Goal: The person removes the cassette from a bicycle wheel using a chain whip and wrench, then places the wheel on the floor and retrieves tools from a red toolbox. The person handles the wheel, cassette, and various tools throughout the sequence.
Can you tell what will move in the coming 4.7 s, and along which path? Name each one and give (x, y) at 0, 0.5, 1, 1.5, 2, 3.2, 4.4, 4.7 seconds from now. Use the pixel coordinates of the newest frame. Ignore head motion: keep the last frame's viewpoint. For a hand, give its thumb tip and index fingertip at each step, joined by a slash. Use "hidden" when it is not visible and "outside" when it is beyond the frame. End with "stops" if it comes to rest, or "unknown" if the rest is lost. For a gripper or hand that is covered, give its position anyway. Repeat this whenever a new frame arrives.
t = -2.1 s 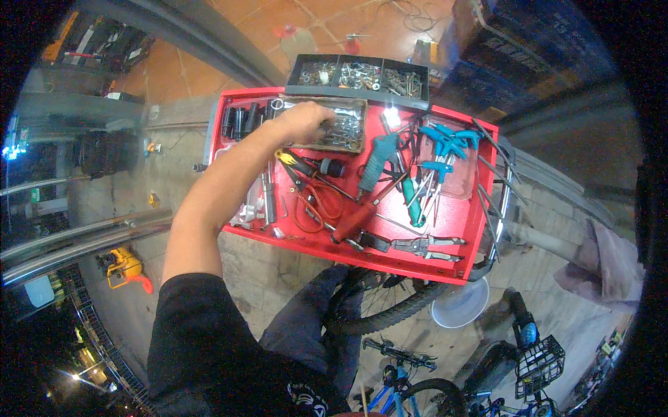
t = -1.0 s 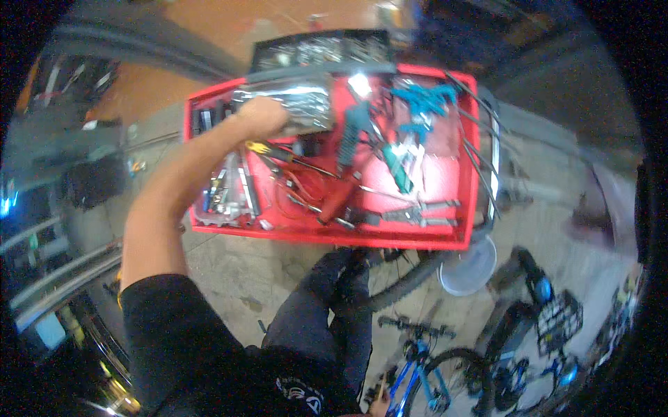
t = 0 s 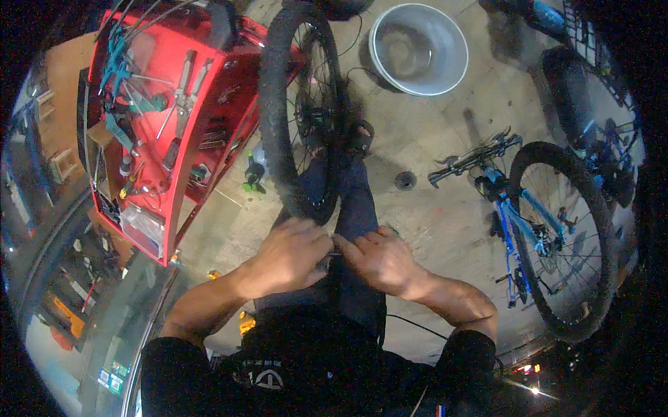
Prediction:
silver combination wrench: (336, 248) (356, 145) (334, 137) (328, 134) (329, 134) (349, 134) (353, 124) (356, 118)
left hand: (317, 268)/(319, 239) (292, 192)/(260, 172) (289, 198)/(254, 179) (290, 199)/(255, 181) (290, 204)/(255, 185) (295, 206)/(265, 187) (293, 202)/(259, 183) (285, 188)/(250, 164)
right hand: (357, 261)/(342, 240) (359, 161)/(362, 150) (333, 159)/(339, 145) (326, 157)/(334, 143) (324, 158)/(334, 144) (358, 151)/(357, 139) (366, 135)/(363, 124) (369, 129)/(366, 118)

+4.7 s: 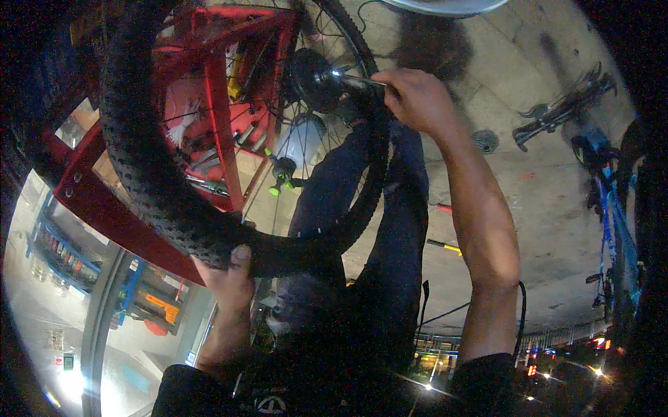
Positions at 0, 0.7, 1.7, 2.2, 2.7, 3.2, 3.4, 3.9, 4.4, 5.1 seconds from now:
bicycle wheel with knobby black tire: (261, 109) (271, 105) (260, 106) (207, 139) (201, 240) stops
silver combination wrench: (362, 81) (355, 77) (368, 90) (114, 129) (123, 251) (171, 235) (171, 233) (169, 237) (161, 240) (157, 239)
left hand: (244, 246)/(202, 220) (218, 241)/(190, 214) (249, 241)/(213, 217) (262, 252)/(224, 225) (139, 264)/(142, 248) (166, 234)/(166, 228) (165, 232)/(167, 226) (163, 236)/(166, 229) (155, 240)/(158, 233) (153, 239)/(153, 233)
right hand: (390, 93)/(379, 76) (382, 88)/(370, 72) (400, 108)/(388, 90) (152, 206)/(139, 144) (115, 255)/(110, 248) (108, 213)/(108, 207) (113, 200)/(115, 191) (119, 194)/(119, 187) (120, 204)/(119, 197) (123, 203)/(122, 193)

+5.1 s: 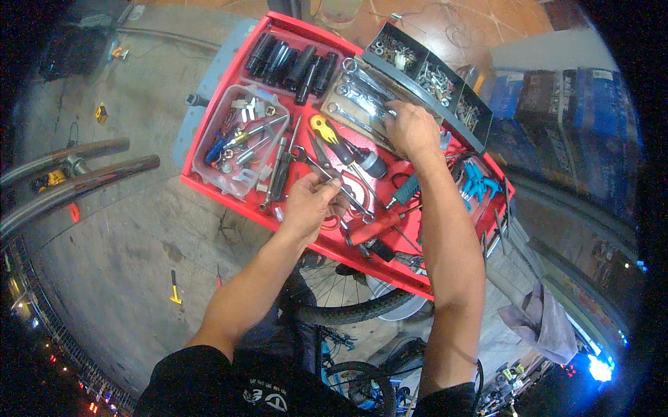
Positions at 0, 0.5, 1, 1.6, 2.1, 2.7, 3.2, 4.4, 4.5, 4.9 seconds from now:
right hand: (388, 120)/(391, 106) (393, 121)/(393, 115) (408, 127)/(411, 119) (399, 124)/(408, 125) (400, 136)/(404, 130) (408, 133)/(411, 125) (417, 130)/(417, 123) (411, 124)/(410, 123) (412, 124)/(409, 124) (405, 122)/(408, 122)

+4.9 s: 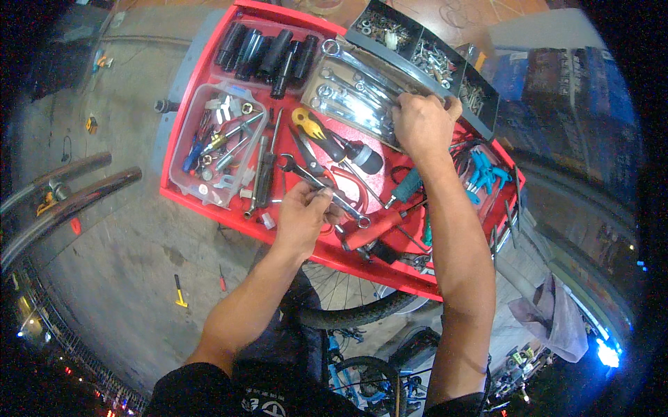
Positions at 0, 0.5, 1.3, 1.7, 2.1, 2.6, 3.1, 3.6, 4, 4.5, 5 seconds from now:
right hand: (401, 108)/(405, 108) (391, 115)/(397, 113) (374, 115)/(379, 110) (385, 99)/(390, 98) (396, 110)/(394, 101) (393, 131)/(394, 124) (405, 115)/(407, 110) (433, 194)/(440, 181) (411, 139)/(411, 130) (403, 105)/(403, 108) (402, 113)/(402, 113)

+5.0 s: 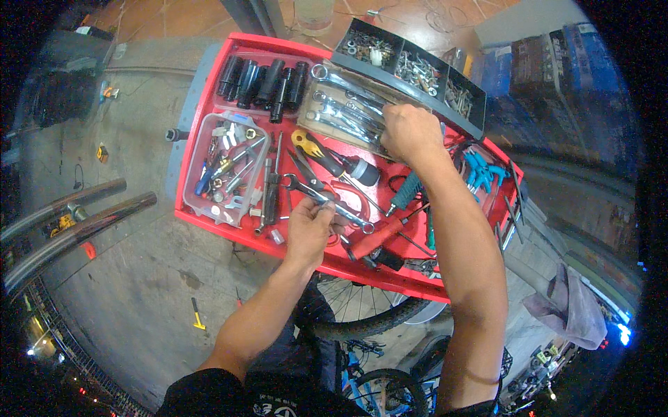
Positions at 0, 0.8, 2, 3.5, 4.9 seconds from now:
left hand: (331, 202)/(334, 198) (331, 203)/(334, 198) (330, 204)/(332, 199) (321, 234)/(323, 224) (296, 292)/(294, 283)
right hand: (394, 125)/(395, 124) (392, 136)/(387, 127) (416, 120)/(413, 102) (415, 311)/(419, 300) (361, 338)/(359, 324)

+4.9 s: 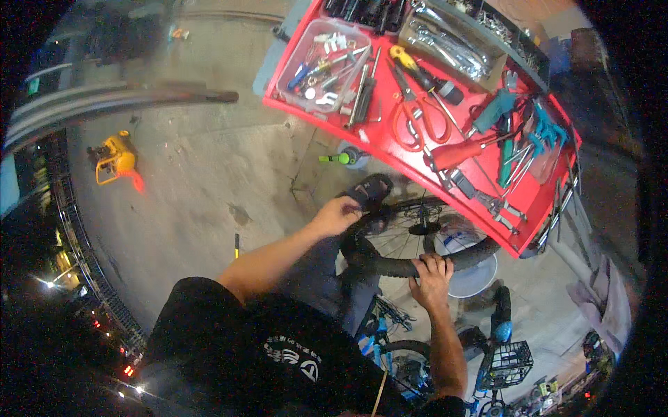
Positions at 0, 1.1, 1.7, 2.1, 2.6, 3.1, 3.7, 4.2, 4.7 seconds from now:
left hand: (360, 216)/(358, 209) (344, 183)/(346, 176) (355, 146)/(354, 135) (358, 149)/(357, 129) (359, 147)/(361, 122) (360, 141)/(357, 119) (360, 134)/(360, 114) stops
right hand: (413, 281)/(416, 263) (419, 288)/(433, 281) (418, 288)/(434, 282) (417, 291)/(432, 284) (416, 289)/(431, 282) (418, 289)/(434, 280) stops

